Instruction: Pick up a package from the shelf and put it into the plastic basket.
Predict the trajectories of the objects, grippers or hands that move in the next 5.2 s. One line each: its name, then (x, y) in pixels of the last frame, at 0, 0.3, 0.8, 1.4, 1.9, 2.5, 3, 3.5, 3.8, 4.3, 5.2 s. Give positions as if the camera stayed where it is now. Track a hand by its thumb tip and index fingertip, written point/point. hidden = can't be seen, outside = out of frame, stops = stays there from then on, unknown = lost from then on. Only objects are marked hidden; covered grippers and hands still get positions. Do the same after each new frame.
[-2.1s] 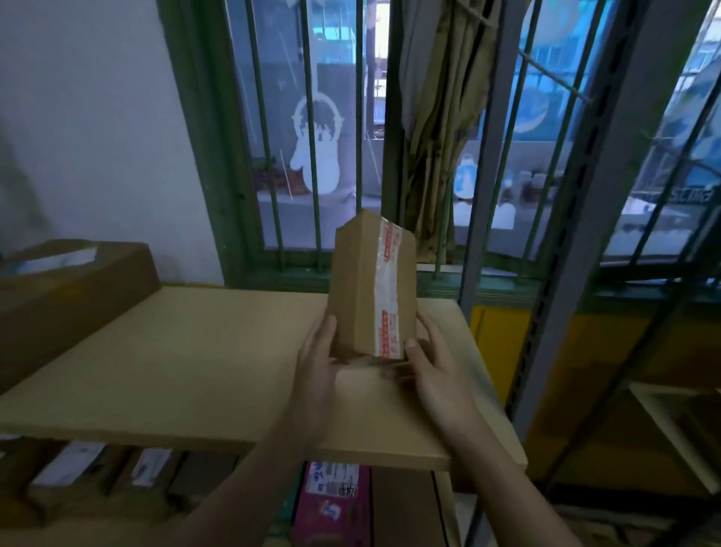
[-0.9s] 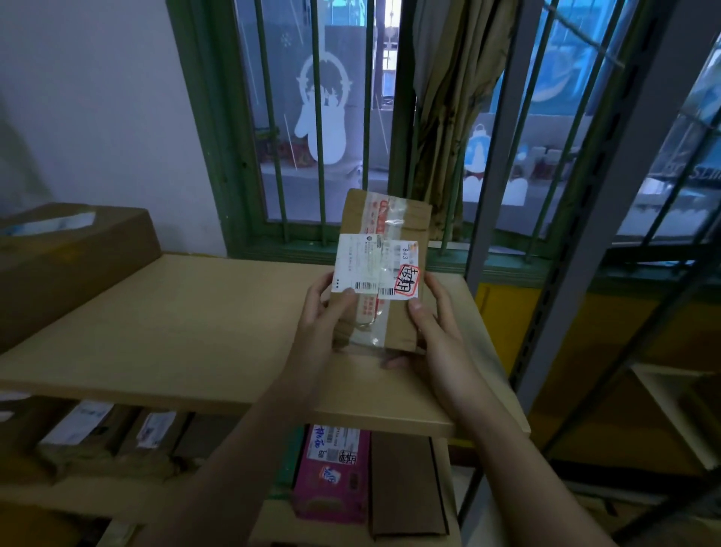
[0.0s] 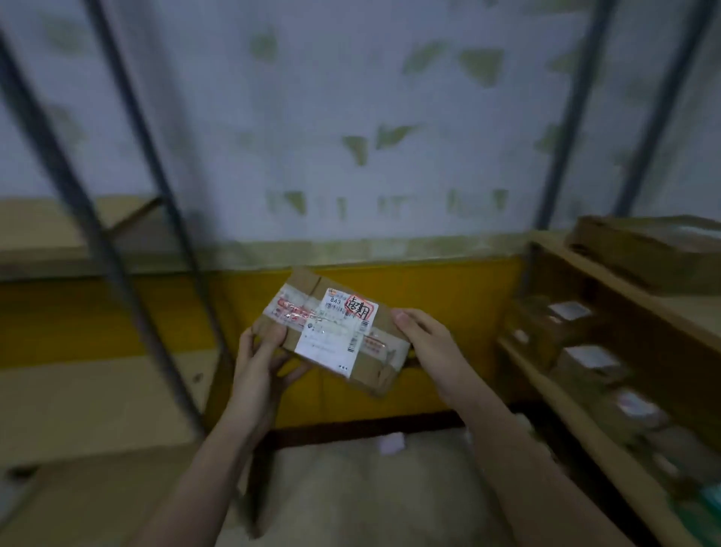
cardboard box with red-printed white tape: (336, 329) (25, 428) outside outside outside outside hidden hidden hidden hidden hidden
left hand: (286, 331)/(279, 318) outside outside outside outside outside outside unknown
right hand: (396, 314)/(385, 319) (121, 392)/(123, 395) outside outside outside outside outside outside outside outside outside

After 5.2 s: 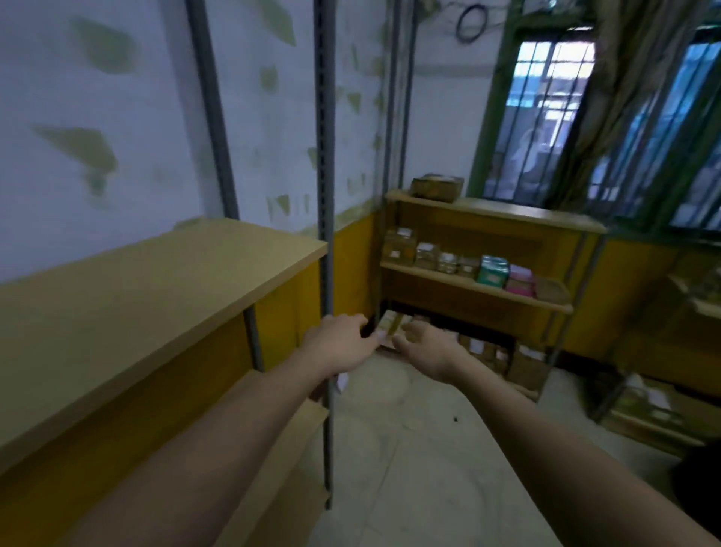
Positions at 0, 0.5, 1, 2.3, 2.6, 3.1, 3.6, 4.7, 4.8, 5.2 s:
left hand: (385, 329)/(366, 316) (433, 275)/(417, 268) (422, 253)/(408, 252) (390, 242)/(384, 242) (392, 238)/(381, 238) (391, 239)/(385, 243) (390, 242)/(386, 242) (393, 238)/(387, 236) (392, 242)/(387, 235) (395, 245)/(388, 244)
right hand: (391, 334)/(403, 326) (457, 277)/(468, 274) (446, 252)/(450, 255) (412, 234)/(412, 239) (410, 238)/(412, 243) (406, 240)/(412, 245) (409, 244)/(411, 245) (410, 245)/(412, 245) (411, 243)/(413, 245) (414, 246)/(418, 242)

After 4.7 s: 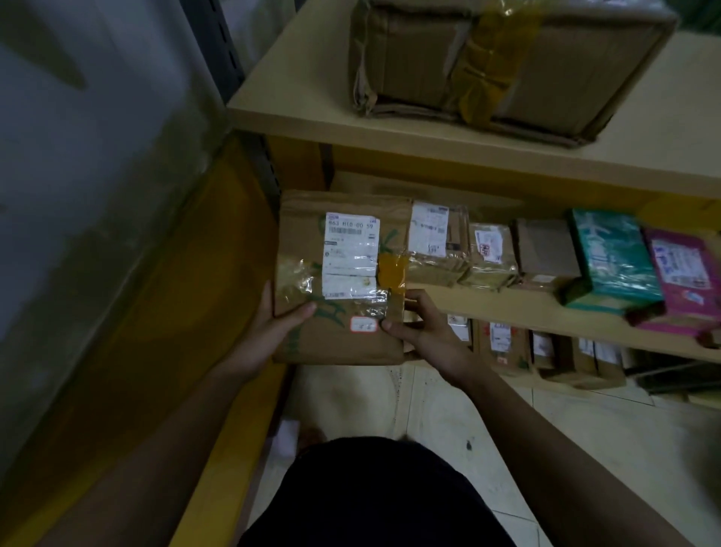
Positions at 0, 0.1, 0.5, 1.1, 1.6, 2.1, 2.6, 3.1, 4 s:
large cardboard box with green print: (342, 277) (344, 285) (355, 313) (351, 250) (352, 233) (342, 225) stops
medium taped box with long white label: (437, 240) (437, 240) (437, 240) (437, 240) (437, 240) (437, 240) (437, 240) (436, 233) (454, 273)
left hand: (320, 304)/(297, 272) (319, 317)/(298, 280) (335, 355)/(309, 308) (310, 267)/(283, 256) (339, 280)/(299, 252) (325, 290)/(313, 238) (330, 280)/(315, 223) (444, 243)/(414, 217) (448, 283)/(406, 252)
right hand: (387, 317)/(392, 299) (390, 318)/(395, 303) (406, 341)/(412, 303) (388, 275)/(395, 256) (396, 241)/(391, 234) (371, 233)/(383, 234) (393, 240)/(395, 238) (477, 231)/(474, 244) (502, 301)/(512, 300)

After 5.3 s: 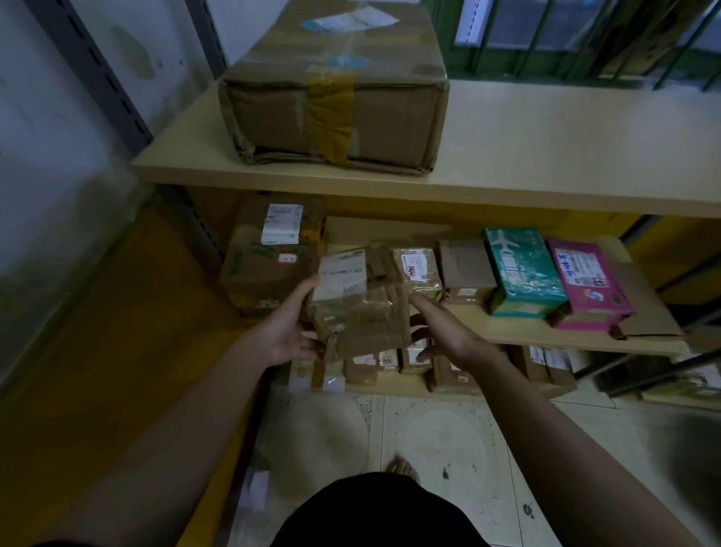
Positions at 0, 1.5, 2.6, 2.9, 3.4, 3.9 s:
medium taped box with long white label: (358, 302) (353, 267) stops
small taped parcel with red-stamped label: (416, 273) (416, 273) (415, 272) (409, 272) (408, 302) (416, 322)
left hand: (324, 280)/(333, 298) (363, 312)/(348, 277) (421, 284)/(397, 276) (421, 287)/(399, 275) (417, 301)/(394, 302) (423, 322)/(402, 315)
right hand: (411, 283)/(393, 299) (384, 270)/(380, 276) (437, 275)/(433, 270) (434, 281)/(427, 271) (444, 303)/(433, 295) (448, 317)/(448, 313)

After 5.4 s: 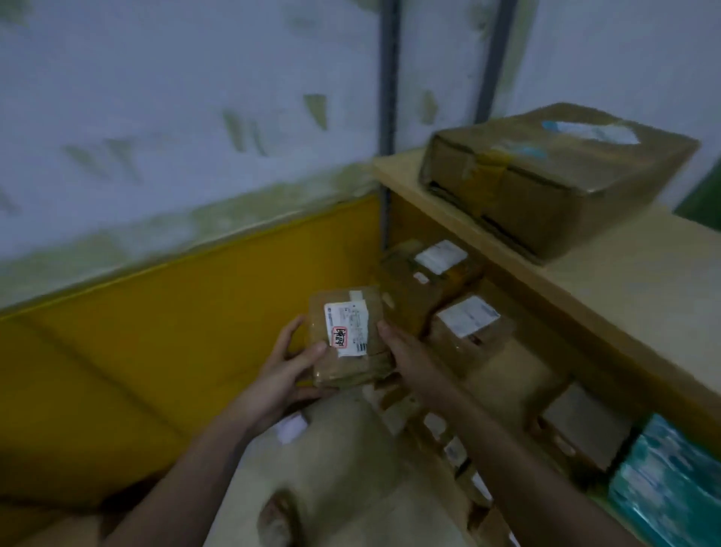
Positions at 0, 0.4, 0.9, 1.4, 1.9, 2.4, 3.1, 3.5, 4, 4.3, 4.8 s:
small taped parcel with red-stamped label: (349, 335) (85, 501) hidden hidden hidden hidden hidden hidden hidden hidden hidden
left hand: (332, 347)/(312, 317) outside/(5, 539) unknown
right hand: (377, 322)/(362, 326) (116, 466)/(105, 453) unknown

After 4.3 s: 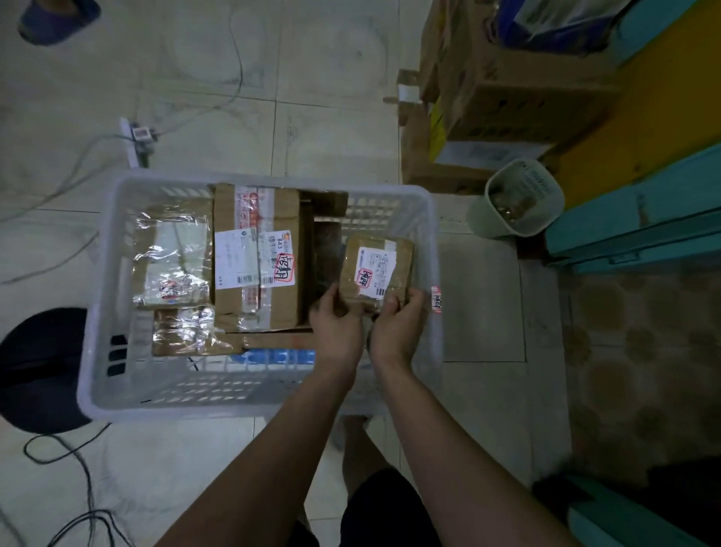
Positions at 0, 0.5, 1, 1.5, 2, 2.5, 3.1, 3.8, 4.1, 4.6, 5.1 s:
small taped parcel with red-stamped label: (376, 272) (370, 253) (371, 262) (371, 262) (371, 262) hidden hidden hidden hidden hidden hidden
left hand: (365, 298)/(349, 284) (383, 272)/(367, 268) (376, 292)/(385, 292) (356, 392)/(338, 414) outside unknown
right hand: (394, 298)/(400, 293) (384, 277)/(395, 266) (374, 280)/(355, 286) (453, 411)/(445, 435) outside unknown

